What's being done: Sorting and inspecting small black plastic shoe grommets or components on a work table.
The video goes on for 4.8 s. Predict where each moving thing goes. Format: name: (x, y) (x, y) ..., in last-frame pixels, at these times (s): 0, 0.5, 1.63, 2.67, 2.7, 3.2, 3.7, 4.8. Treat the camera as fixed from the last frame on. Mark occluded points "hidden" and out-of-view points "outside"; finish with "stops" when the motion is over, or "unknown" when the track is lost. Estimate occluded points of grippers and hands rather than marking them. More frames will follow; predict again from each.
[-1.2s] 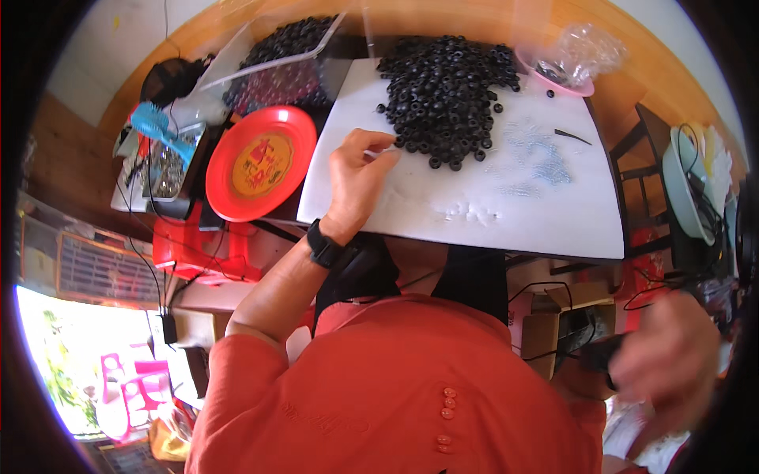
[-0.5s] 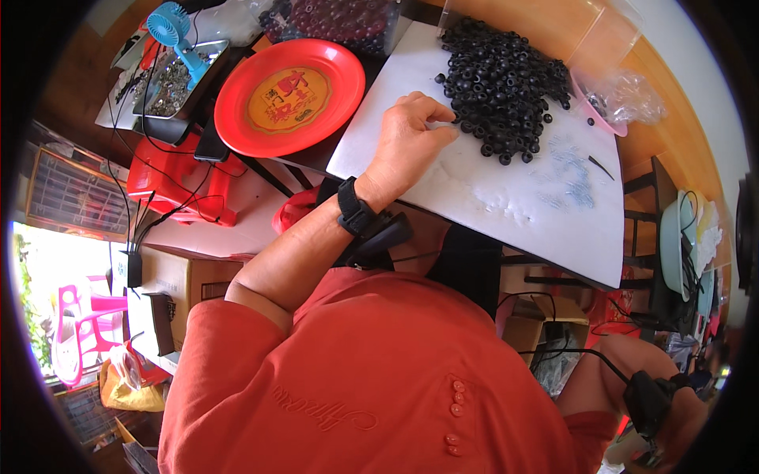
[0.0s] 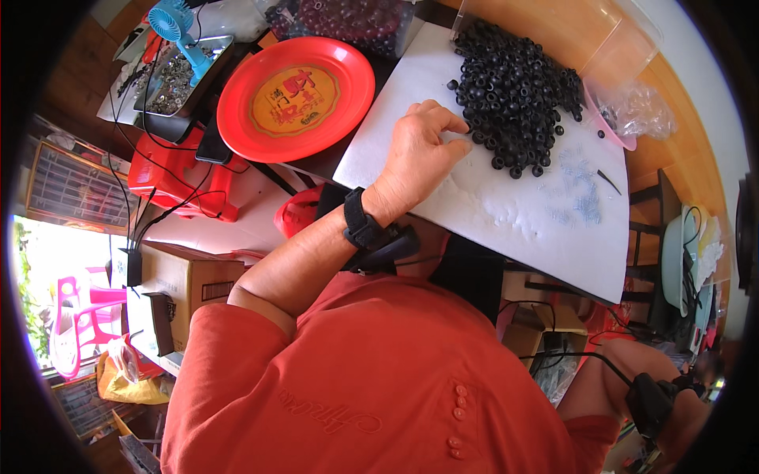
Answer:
pile of black plastic grommets: (512, 92) (512, 92) (512, 92) (512, 92) (512, 92) (512, 92) (506, 88) (504, 79)

